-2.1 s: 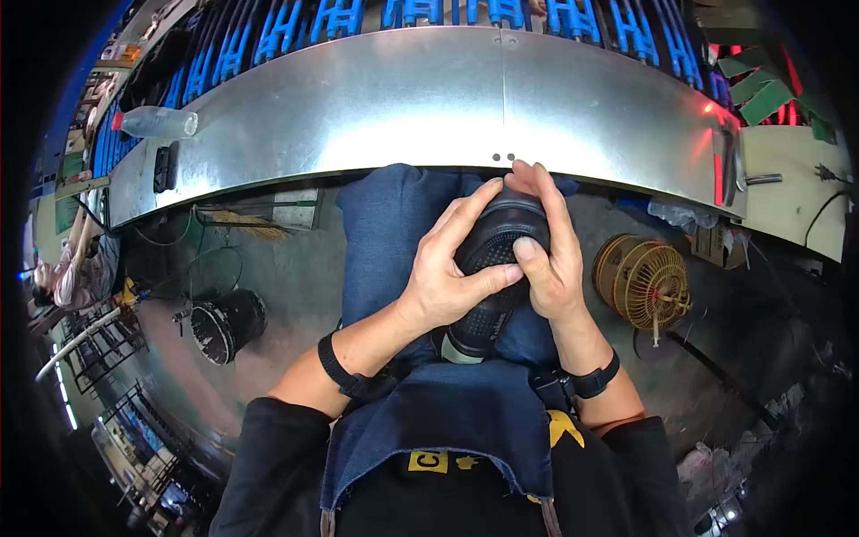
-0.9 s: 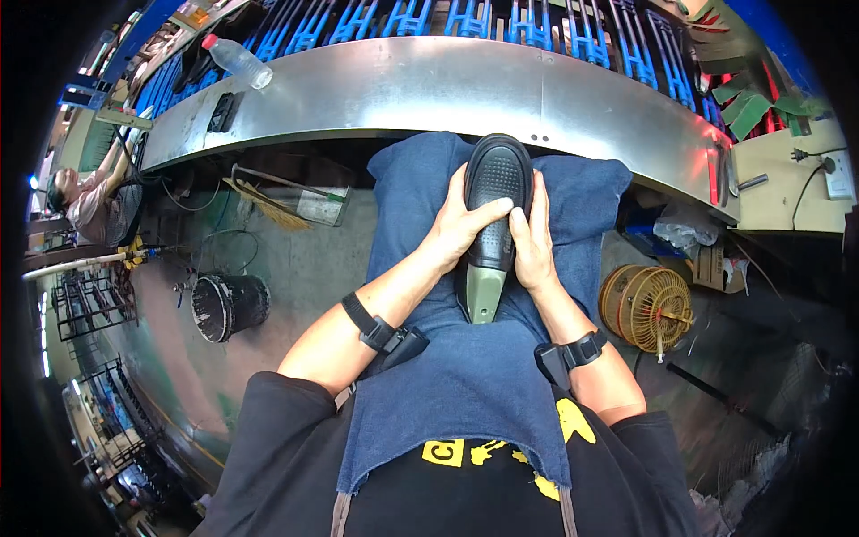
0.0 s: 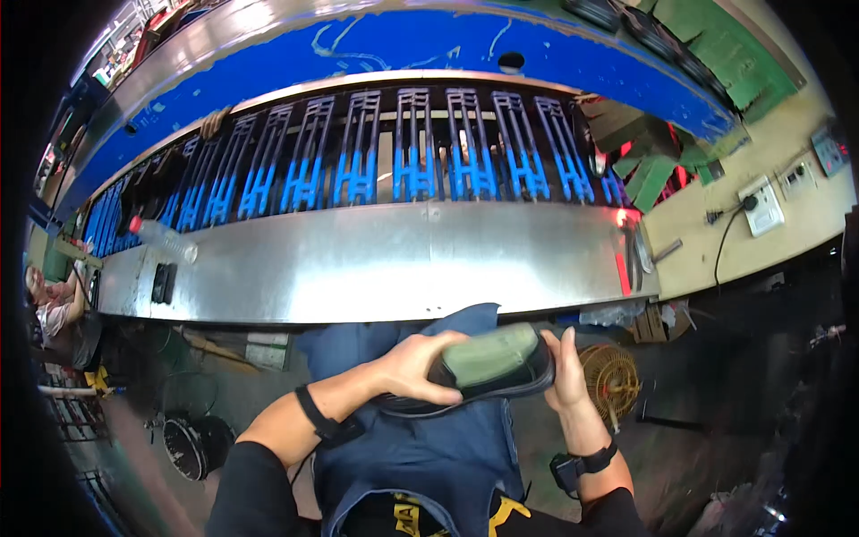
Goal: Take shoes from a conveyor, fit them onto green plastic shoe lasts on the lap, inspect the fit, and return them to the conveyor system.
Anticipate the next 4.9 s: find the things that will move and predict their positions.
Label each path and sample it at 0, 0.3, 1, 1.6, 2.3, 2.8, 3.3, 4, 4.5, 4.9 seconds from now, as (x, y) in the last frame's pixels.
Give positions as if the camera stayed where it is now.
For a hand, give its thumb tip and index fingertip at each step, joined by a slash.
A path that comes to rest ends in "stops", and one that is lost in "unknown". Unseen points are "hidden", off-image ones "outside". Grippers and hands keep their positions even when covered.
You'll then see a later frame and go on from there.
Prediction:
black shoe on green last: (476, 371) (321, 211) (302, 196) (263, 164) hidden hidden hidden hidden hidden hidden
black shoe upper on green last: (588, 145) (600, 169) (524, 229) (545, 265) (416, 446) (345, 535) outside outside outside (452, 511)
black rubber sole: hidden hidden outside (409, 358) (317, 431) (318, 465) (362, 497) (382, 509) (405, 502) (448, 443)
left hand: (455, 400)/(469, 343) (316, 163)/(323, 167) (600, 71)/(627, 60) (427, 483)/(429, 476) (268, 372)/(326, 340) (285, 424)/(369, 402) (337, 483)/(409, 441) (358, 502)/(426, 457) (429, 532)/(422, 483) (467, 490)/(440, 416)
right hand: (567, 327)/(527, 332) (591, 185)/(608, 184) (534, 290)/(559, 268) (567, 256)/(581, 227) (485, 431)/(447, 419) (442, 484)/(394, 444) (464, 491)/(409, 449) (475, 487)/(417, 455) (483, 482)/(416, 454) (511, 428)/(440, 408)

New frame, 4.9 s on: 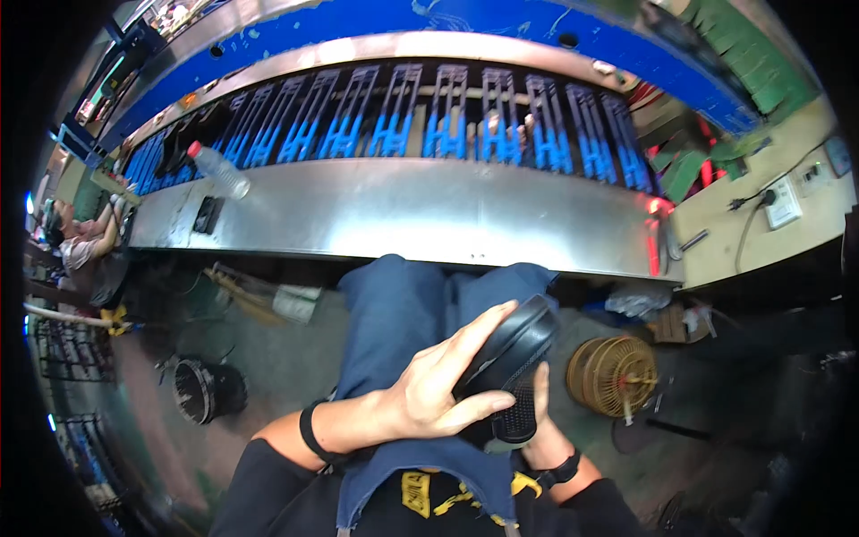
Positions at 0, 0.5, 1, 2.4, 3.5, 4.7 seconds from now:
black shoe upper on green last: (515, 376) (511, 388) (452, 313) (452, 306) (473, 305) (479, 368)
black rubber sole: (499, 344) (510, 328) (437, 228) (444, 368) (470, 301) (460, 412)
left hand: (508, 404)/(499, 307) (483, 374)/(513, 306) (455, 335)/(427, 256) (394, 312)/(421, 300) (470, 342)/(465, 319) (469, 388)/(498, 326)
right hand: (550, 358)/(481, 339) (533, 347)/(477, 350) (483, 354)/(470, 317) (438, 335)/(436, 283) (490, 344)/(497, 311) (511, 383)/(474, 359)

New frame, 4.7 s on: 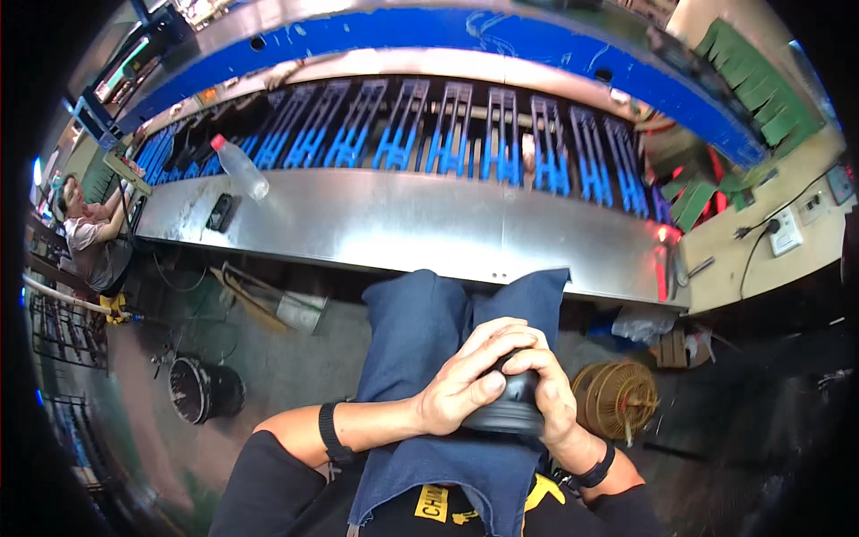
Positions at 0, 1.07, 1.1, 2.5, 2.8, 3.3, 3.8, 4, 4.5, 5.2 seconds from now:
black shoe upper on green last: (507, 380) (423, 340) (418, 340) (366, 135) (375, 138) (384, 126) (398, 107) (398, 107) (398, 107) hidden
black rubber sole: (503, 420) (459, 321) (456, 318) (377, 146) hidden hidden hidden hidden hidden hidden
black shoe upper on green last: hidden hidden hidden (646, 119) (646, 119) (632, 186) (613, 247) (642, 257) (565, 413) (523, 374)
black rubber sole: hidden outside outside outside outside outside outside (541, 204) (403, 352) (384, 365)
left hand: (503, 398)/(529, 340) (417, 315)/(426, 308) (401, 312)/(426, 310) (357, 115)/(334, 114) (364, 130)/(347, 116) (488, 115)/(518, 80) (503, 2)/outside (477, 338)/(475, 328) (375, 274)/(374, 261) (335, 290)/(395, 296)
right hand: (544, 394)/(505, 371) (497, 370)/(499, 329) (511, 388)/(511, 344) (631, 235)/(626, 227) (639, 226)/(638, 214) (631, 183)/(646, 172) (592, 290)/(618, 272) (624, 269)/(644, 246) (568, 344)/(542, 327) (570, 354)/(508, 359)

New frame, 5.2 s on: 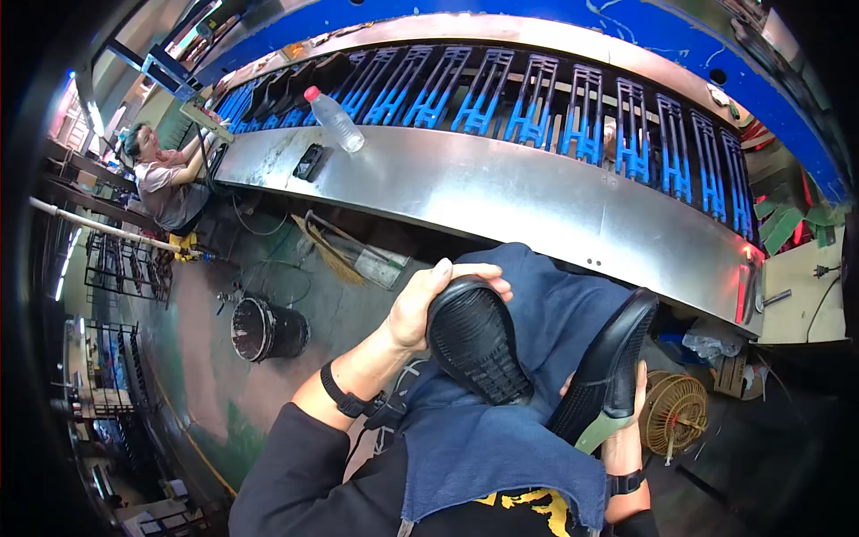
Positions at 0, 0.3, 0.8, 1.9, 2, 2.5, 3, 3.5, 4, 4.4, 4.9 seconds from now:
black shoe upper on green last: (607, 373) (563, 412) (569, 423) (574, 425) (573, 426) (605, 423) (633, 406) (645, 423) (650, 411) (489, 354) (500, 377)
black rubber sole: (478, 341) (529, 344) (551, 378) (557, 390) (557, 394) (568, 395) (590, 358) (626, 353) (619, 362) (527, 315) (539, 349)
left hand: (438, 256)/(498, 272) (517, 292)/(563, 309) (547, 352)/(581, 360) (550, 375)/(584, 366) (548, 384)/(584, 374) (552, 432)/(594, 378) (590, 413)/(611, 326) (585, 411)/(630, 332) (584, 423)/(627, 329) (455, 296)/(514, 290) (464, 326)/(533, 318)
right hand: (647, 361)/(589, 354) (606, 397)/(541, 377) (603, 416)/(540, 392) (601, 417)/(545, 396) (599, 420)/(547, 400) (603, 410)/(547, 395) (636, 385)/(580, 367) (652, 380)/(614, 352) (657, 376)/(614, 346) (524, 395)/(550, 348) (556, 353)/(549, 299)

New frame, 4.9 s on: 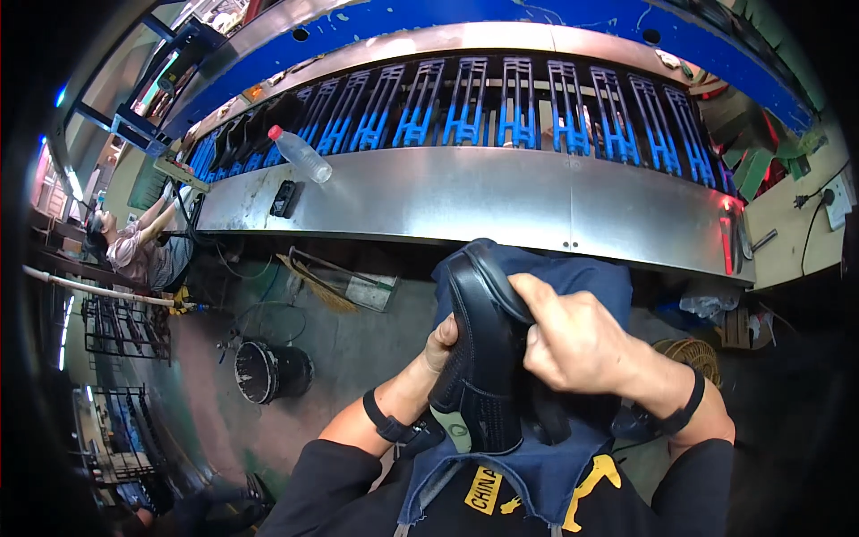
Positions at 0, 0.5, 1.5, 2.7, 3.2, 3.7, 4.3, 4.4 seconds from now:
black shoe upper on green last: (478, 356) (490, 357) (542, 310) (555, 277) (551, 376) (550, 377) (540, 339) (539, 338)
black rubber sole: (521, 329) (523, 333) (534, 352) (551, 308) (555, 415) (541, 409) (545, 285) (544, 285)
left hand: (446, 321)/(515, 305) (459, 306)/(520, 310) (547, 339)/(549, 328) (551, 287)/(548, 273) (546, 421)/(576, 338) (533, 393)/(576, 338) (545, 356)/(508, 273) (549, 355)/(505, 269)
right hand: (539, 331)/(520, 280) (523, 382)/(537, 311) (565, 339)/(569, 333) (563, 289)/(578, 277) (560, 412)/(542, 377) (587, 388)/(541, 363) (541, 340)/(567, 247) (547, 332)/(571, 249)

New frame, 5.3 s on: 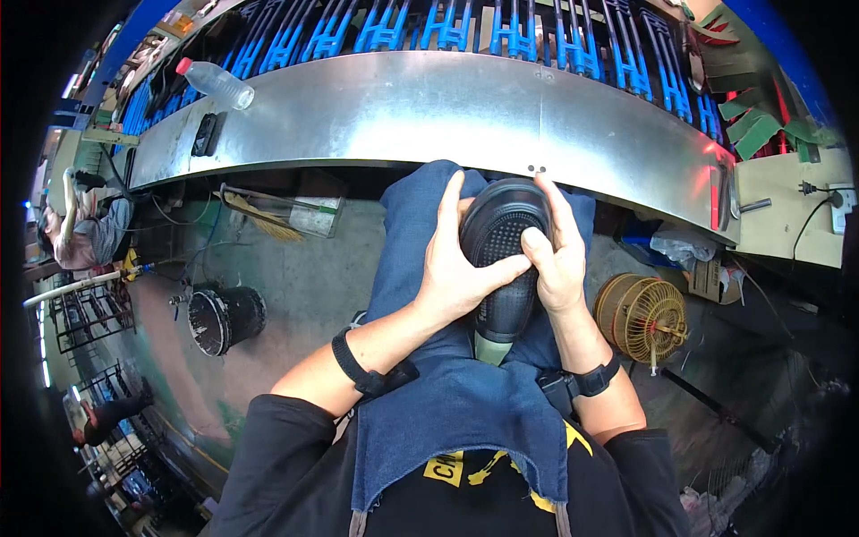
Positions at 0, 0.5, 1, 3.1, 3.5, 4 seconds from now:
black shoe upper on green last: (505, 266) (496, 267) (487, 280) (452, 35) hidden hidden
black rubber sole: (506, 191) (497, 178) (490, 202) (477, 53) hidden hidden
black shoe upper on green last: hidden hidden hidden (699, 66) (679, 92) (643, 136)
left hand: (523, 264)/(454, 176) (509, 251)/(455, 181) (501, 289)/(472, 186) (458, 34)/(441, 26) (438, 36)/(441, 14) unknown
right hand: (523, 229)/(538, 177) (512, 224)/(529, 173) (503, 281)/(525, 186) (681, 114)/(683, 114) (684, 71)/(690, 69) (646, 193)/(672, 184)

